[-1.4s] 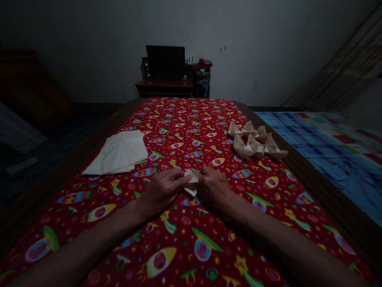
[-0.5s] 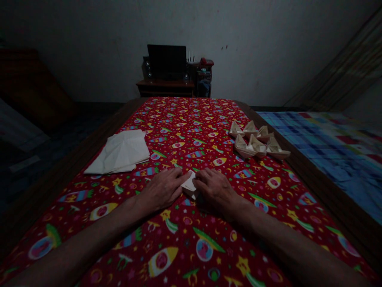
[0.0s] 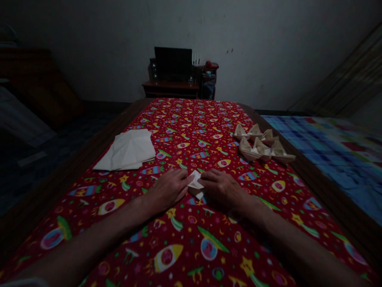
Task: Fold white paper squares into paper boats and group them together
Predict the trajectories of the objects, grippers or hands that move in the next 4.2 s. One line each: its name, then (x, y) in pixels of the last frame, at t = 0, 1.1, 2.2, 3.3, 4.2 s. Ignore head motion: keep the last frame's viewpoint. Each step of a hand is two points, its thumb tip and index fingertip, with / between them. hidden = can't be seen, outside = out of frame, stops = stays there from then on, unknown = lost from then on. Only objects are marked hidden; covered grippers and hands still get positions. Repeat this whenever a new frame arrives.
left hand: (189, 186)/(194, 179) (186, 182)/(181, 185) (197, 206)/(200, 183) (193, 202)/(200, 182) (194, 201)/(201, 183)
right hand: (203, 186)/(198, 186) (205, 179)/(208, 184) (205, 179)/(209, 184) (207, 179)/(209, 184) (203, 196)/(195, 185)

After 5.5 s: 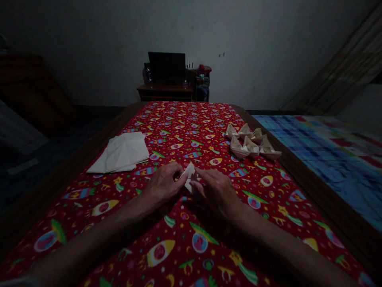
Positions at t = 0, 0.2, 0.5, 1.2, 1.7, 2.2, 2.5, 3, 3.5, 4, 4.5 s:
folded white paper: (189, 177) (193, 174) (195, 176) (194, 185) (195, 186) (195, 185) (195, 182) (194, 180) stops
left hand: (186, 173)/(181, 180) (194, 186)/(199, 178) (192, 198)/(198, 178) (187, 191)/(194, 189) (187, 192)/(192, 189) (189, 195)/(196, 187) (191, 194)/(190, 193) (190, 182)/(186, 186) (188, 181)/(184, 184) (196, 202)/(201, 188) (194, 201)/(201, 185)
right hand: (194, 183)/(191, 176) (192, 176)/(185, 183) (199, 174)/(197, 181) (203, 186)/(202, 187) (205, 199)/(198, 198) (197, 206)/(196, 198) (198, 202)/(194, 194) (201, 180)/(204, 187) (200, 178)/(205, 183) stops

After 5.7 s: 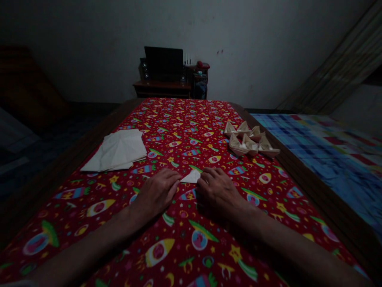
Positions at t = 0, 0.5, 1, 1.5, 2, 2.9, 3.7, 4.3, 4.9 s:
left hand: (178, 182)/(183, 179) (188, 178)/(187, 176) (192, 175)/(195, 160) (187, 178)/(196, 164) (185, 179)/(192, 172) (179, 193)/(192, 182) (181, 187)/(189, 173) (180, 197)/(186, 190) (178, 174)/(177, 179)
right hand: (200, 188)/(200, 186) (202, 178)/(199, 177) (199, 177)/(198, 179) (200, 177)/(199, 177) (199, 179)/(196, 177) (199, 191)/(191, 183) (198, 181)/(190, 176) (203, 197)/(188, 187) (205, 197)/(194, 194)

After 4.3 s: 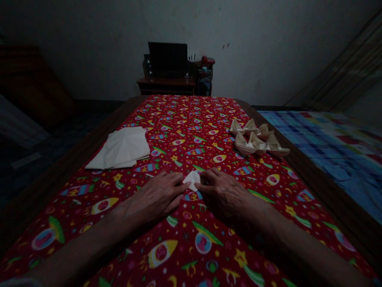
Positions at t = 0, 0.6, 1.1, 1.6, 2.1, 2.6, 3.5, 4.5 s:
folded white paper: (192, 180) (193, 180) (195, 181) (199, 187) (198, 187) (197, 189) (197, 184) (194, 174)
left hand: (184, 197)/(190, 190) (182, 173)/(181, 178) (194, 176)/(194, 180) (199, 177)/(198, 181) (198, 177)/(197, 182) (196, 179)/(194, 181) (194, 176)/(190, 178) (178, 168)/(177, 172)
right hand: (208, 197)/(192, 187) (209, 197)/(198, 194) (204, 186)/(201, 185) (201, 177)/(201, 180) (202, 179)/(200, 180) (202, 181)/(199, 184) (208, 176)/(206, 178) (213, 173)/(214, 176)

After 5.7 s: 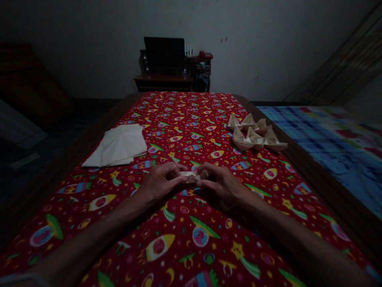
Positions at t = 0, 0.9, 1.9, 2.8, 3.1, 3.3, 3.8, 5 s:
folded white paper: (189, 177) (190, 179) (188, 179) (188, 184) (189, 183) (191, 186) stops
left hand: (186, 178)/(180, 181) (190, 186)/(189, 180) (188, 186)/(188, 173) (188, 190)/(191, 176) (187, 186)/(188, 181) (191, 188)/(190, 185) (189, 186)/(178, 194) (185, 186)/(175, 195)
right hand: (199, 183)/(198, 177) (202, 182)/(203, 183) (203, 184)/(204, 185) (199, 187)/(207, 194) (199, 187)/(204, 192) (196, 191)/(207, 196) (199, 190)/(208, 195) (200, 188)/(208, 193)

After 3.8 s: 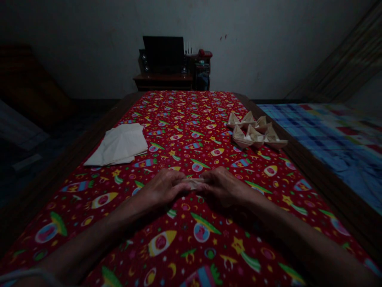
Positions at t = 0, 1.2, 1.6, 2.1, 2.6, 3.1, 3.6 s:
folded white paper: (193, 183) (191, 184) (190, 181) (190, 180) (191, 178) (193, 173) (194, 174)
left hand: (190, 184)/(179, 192) (186, 183)/(176, 193) (184, 182)/(177, 191) (181, 179)/(175, 189) (178, 177)/(173, 187) (181, 169)/(180, 179) (181, 178)/(178, 181)
right hand: (199, 187)/(209, 192) (201, 185)/(209, 191) (202, 182)/(209, 187) (202, 180)/(210, 186) (207, 176)/(214, 186) (212, 173)/(216, 182) (216, 174)/(215, 177)

